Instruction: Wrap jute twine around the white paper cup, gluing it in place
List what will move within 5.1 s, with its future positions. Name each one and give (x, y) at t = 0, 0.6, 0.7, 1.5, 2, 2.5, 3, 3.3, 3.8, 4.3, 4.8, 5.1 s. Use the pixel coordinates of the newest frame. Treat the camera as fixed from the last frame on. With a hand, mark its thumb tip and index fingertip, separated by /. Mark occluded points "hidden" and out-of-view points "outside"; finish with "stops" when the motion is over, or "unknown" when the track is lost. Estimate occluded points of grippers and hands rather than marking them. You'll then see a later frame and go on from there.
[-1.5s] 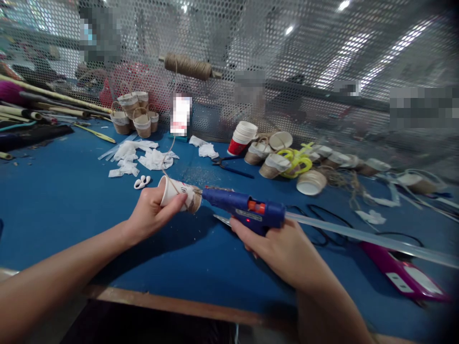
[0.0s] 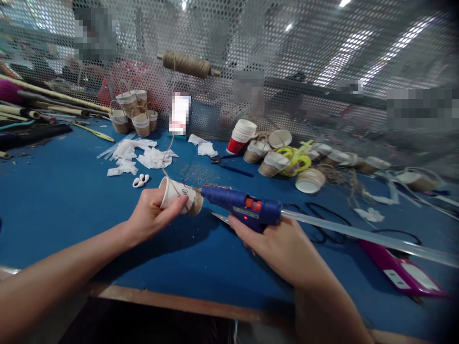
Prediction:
white paper cup with twine-wrapped base: (181, 197) (176, 189) (176, 189) (182, 198) (179, 199) (184, 209) (186, 211) (187, 216) (187, 218) (185, 216) (184, 215) (177, 199)
blue hot glue gun: (245, 206) (237, 215) (237, 215) (247, 199) (242, 173) (244, 189) stops
strand of jute twine: (166, 158) (166, 158) (166, 158) (166, 158) (166, 158) (166, 158) (224, 158) (224, 164) (213, 166) (206, 170) (199, 172) (176, 164)
left hand: (184, 197)/(177, 215) (179, 183)/(176, 199) (179, 183)/(177, 199) (183, 201)/(177, 217) (180, 202)/(175, 217) (189, 217)/(177, 230) (191, 210)/(194, 219) (194, 215)/(196, 222) (190, 222)/(189, 234) (189, 224)/(175, 240) (185, 221)/(177, 236) (180, 192)/(183, 197)
right hand: (247, 224)/(224, 221) (229, 220)/(232, 231) (230, 221)/(233, 231) (229, 210)/(232, 218) (237, 178)/(237, 188) (209, 176)/(201, 188) (215, 176)/(208, 178) (214, 176)/(210, 177) (206, 179)/(202, 185) (197, 187)/(195, 193) (192, 190)/(190, 198) (203, 179)/(202, 188)

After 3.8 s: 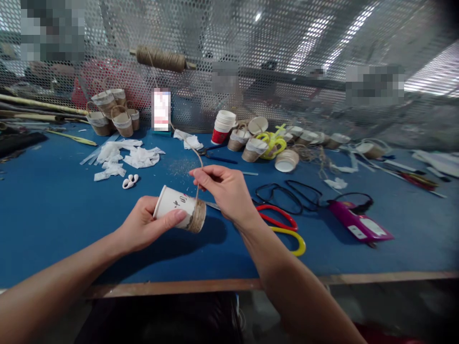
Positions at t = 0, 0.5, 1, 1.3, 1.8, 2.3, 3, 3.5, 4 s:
white paper cup with twine-wrapped base: (180, 209) (178, 207) (177, 206) (168, 193) (165, 189) (167, 187) (163, 189) (173, 196) (173, 202)
strand of jute twine: (198, 158) (192, 162) (185, 165) (163, 159) (163, 159) (163, 159) (163, 159) (167, 162) (162, 168)
left hand: (183, 213)/(183, 223) (182, 213)/(171, 231) (178, 212)/(172, 227) (170, 186)/(174, 191) (168, 179)/(172, 186) (171, 185)/(176, 189) (169, 178)/(170, 184) (178, 199)/(174, 209) (178, 193)/(170, 211)
right hand: (193, 171)/(190, 177) (186, 179)/(185, 185) (182, 183)/(181, 190) (191, 171)/(192, 180) (177, 195)/(185, 194) (181, 188)/(188, 191) (179, 197)/(187, 198) (188, 179)/(175, 182) (180, 187)/(168, 192)

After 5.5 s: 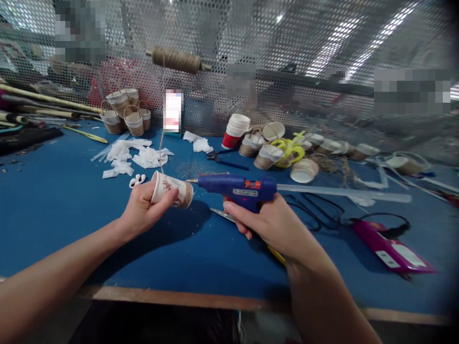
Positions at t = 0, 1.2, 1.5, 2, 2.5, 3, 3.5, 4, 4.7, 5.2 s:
blue hot glue gun: (240, 189) (237, 199) (241, 194) (240, 195) (238, 200) (237, 202) (235, 205) (235, 209) (242, 205) (243, 201)
right hand: (222, 202)/(227, 208) (223, 210)/(243, 227) (223, 206)/(237, 222) (222, 208)/(237, 222) (224, 215)/(244, 236) (228, 220)/(223, 229) (224, 212)/(224, 224) (227, 213)/(224, 224) (237, 215)/(223, 222) (234, 217)/(223, 218)

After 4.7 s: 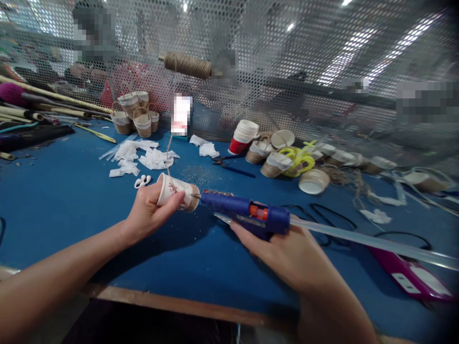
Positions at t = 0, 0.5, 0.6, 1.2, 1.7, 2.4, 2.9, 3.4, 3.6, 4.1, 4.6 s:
white paper cup with twine-wrapped base: (178, 193) (180, 195) (180, 197) (179, 194) (177, 193) (182, 200) (180, 201) (182, 204) (183, 207) (183, 203) (189, 212)
blue hot glue gun: (248, 213) (250, 209) (250, 208) (247, 210) (244, 213) (245, 202) (248, 178) (245, 185) (246, 189) stops
strand of jute twine: (168, 155) (168, 155) (168, 155) (168, 155) (168, 155) (168, 155) (168, 155) (168, 155) (176, 162) (205, 163) (217, 166)
left hand: (182, 194)/(175, 211) (184, 200)/(173, 217) (185, 202)/(175, 218) (181, 192)/(169, 212) (180, 189)/(166, 209) (186, 203)/(182, 218) (182, 198)/(171, 217) (183, 202)/(177, 217) (186, 206)/(177, 220) (190, 203)/(191, 205) (194, 219)/(196, 221)
right hand: (243, 222)/(228, 229) (240, 225)/(227, 224) (239, 224)/(226, 224) (244, 227)/(226, 228) (236, 225)/(231, 232) (231, 213)/(245, 232) (240, 182)/(242, 195) (227, 177)/(229, 187) (182, 173)/(179, 180) (203, 206)/(204, 205) (211, 192)/(213, 193)

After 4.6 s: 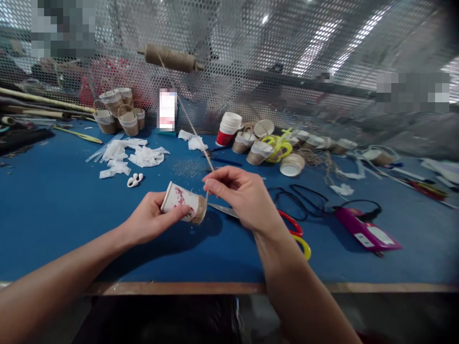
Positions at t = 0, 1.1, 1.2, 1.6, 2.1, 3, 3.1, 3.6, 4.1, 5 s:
white paper cup with twine-wrapped base: (184, 204) (185, 208) (185, 207) (184, 208) (183, 205) (173, 193) (175, 193) (180, 204) (183, 210) (186, 230)
strand of jute twine: (207, 157) (203, 161) (202, 162) (199, 162) (187, 163) (175, 155) (175, 155) (180, 163) (178, 153) (162, 165)
left hand: (190, 210)/(192, 211) (188, 216)/(175, 228) (187, 217)/(174, 230) (186, 218)/(176, 231) (184, 214)/(176, 228) (182, 193)/(183, 190) (183, 196)/(185, 192) (187, 210)/(186, 213) (191, 216)/(189, 223) (190, 228)/(188, 230)
right hand: (203, 182)/(205, 182) (199, 183)/(201, 185) (198, 184)/(200, 186) (197, 186)/(197, 188) (198, 181)/(196, 183) (191, 195)/(188, 182) (193, 186)/(188, 179) (184, 176)/(180, 179) (169, 131)/(169, 138) (181, 182)/(172, 172)

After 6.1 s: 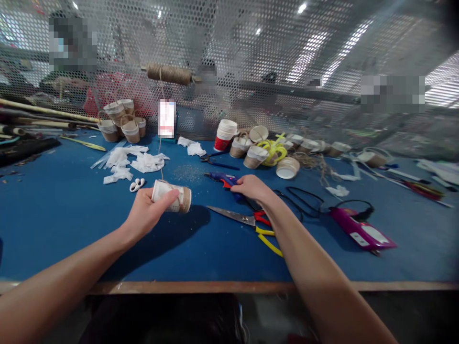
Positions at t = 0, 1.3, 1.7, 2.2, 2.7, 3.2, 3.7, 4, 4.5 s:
white paper cup with twine-wrapped base: (172, 197) (176, 192) (174, 191) stops
blue hot glue gun: (226, 181) (228, 194) (228, 196) (227, 197) (224, 198) (226, 197) (225, 199) (223, 201) (229, 198)
left hand: (177, 192)/(173, 205) (181, 199)/(183, 204) (180, 197)/(181, 201) (182, 198)/(186, 200) (177, 191)/(174, 200) (178, 193)/(181, 199) (177, 192)/(178, 200) (176, 190)/(176, 198) (179, 194)/(181, 200)
right hand: (232, 188)/(236, 191) (217, 204)/(231, 221) (221, 209)/(214, 214) (224, 211)/(213, 208) (219, 211)/(211, 212) (227, 211)/(209, 209) (221, 211)/(211, 209) (219, 212)/(208, 212) (229, 213)/(213, 211)

